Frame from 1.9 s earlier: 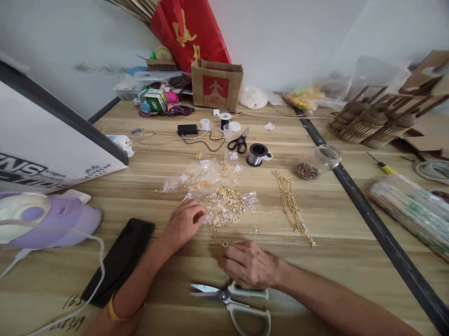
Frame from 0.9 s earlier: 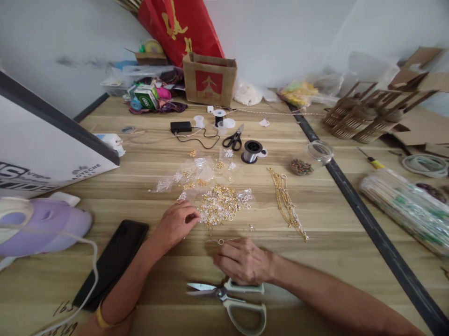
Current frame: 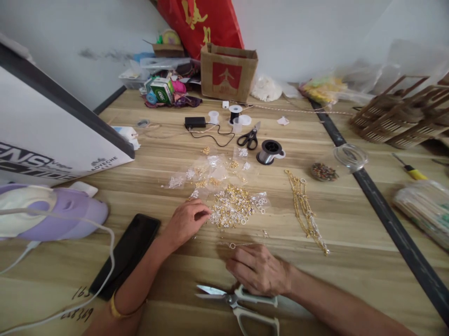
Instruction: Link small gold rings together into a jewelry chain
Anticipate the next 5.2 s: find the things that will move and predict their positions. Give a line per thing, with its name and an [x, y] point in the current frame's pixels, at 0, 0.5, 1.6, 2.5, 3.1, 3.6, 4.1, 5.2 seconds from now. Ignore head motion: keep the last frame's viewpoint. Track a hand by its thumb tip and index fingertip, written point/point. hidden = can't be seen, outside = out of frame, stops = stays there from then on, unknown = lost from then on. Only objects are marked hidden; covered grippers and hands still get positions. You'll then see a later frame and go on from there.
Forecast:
left hand: [209, 214]/[210, 217] [211, 210]/[213, 211] [221, 218]/[227, 205] [224, 220]/[229, 208] [227, 219]/[230, 205] [226, 219]/[232, 208] [226, 219]/[233, 211] [221, 210]/[229, 204]

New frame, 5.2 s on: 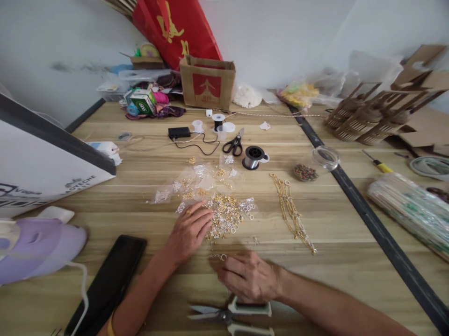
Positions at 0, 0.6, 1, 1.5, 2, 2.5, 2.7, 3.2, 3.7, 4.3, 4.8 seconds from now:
small gold bead: hidden hidden hidden [213, 212] [213, 217] [211, 230] [212, 230] [214, 235] stops
left hand: [209, 222]/[217, 215] [215, 211]/[216, 214] [215, 211]/[215, 216] [210, 213]/[214, 216] [214, 220]/[215, 218] [212, 234]/[212, 228] [211, 233]/[210, 230] [213, 237]/[214, 237] [216, 239]/[215, 236] stops
right hand: [226, 280]/[221, 280] [229, 280]/[222, 281] [228, 280]/[221, 281] [228, 281]/[223, 281] [225, 276]/[221, 276] [226, 243]/[228, 246] [224, 243]/[226, 246] [222, 237]/[223, 241] [224, 241]/[223, 243] stops

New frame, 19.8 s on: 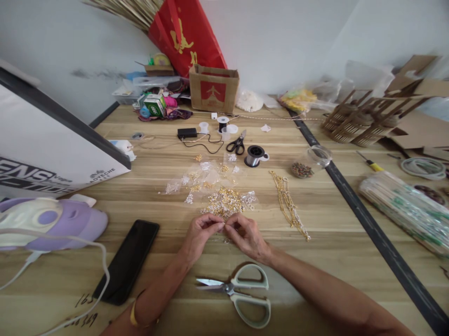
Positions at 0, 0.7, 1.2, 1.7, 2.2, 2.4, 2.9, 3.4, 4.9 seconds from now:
left hand: [224, 225]/[223, 224] [224, 226]/[224, 224] [224, 222]/[224, 227] [223, 221]/[222, 228] [222, 220]/[221, 226] [221, 219]/[220, 224] [224, 223]/[222, 227] [226, 225]/[224, 231] [229, 234]/[227, 239]
right hand: [227, 228]/[228, 231] [226, 228]/[228, 231] [227, 228]/[228, 231] [226, 228]/[227, 231] [226, 229]/[226, 230] [225, 229]/[225, 227] [224, 233]/[225, 221] [236, 216]/[227, 222] [235, 243]/[236, 246]

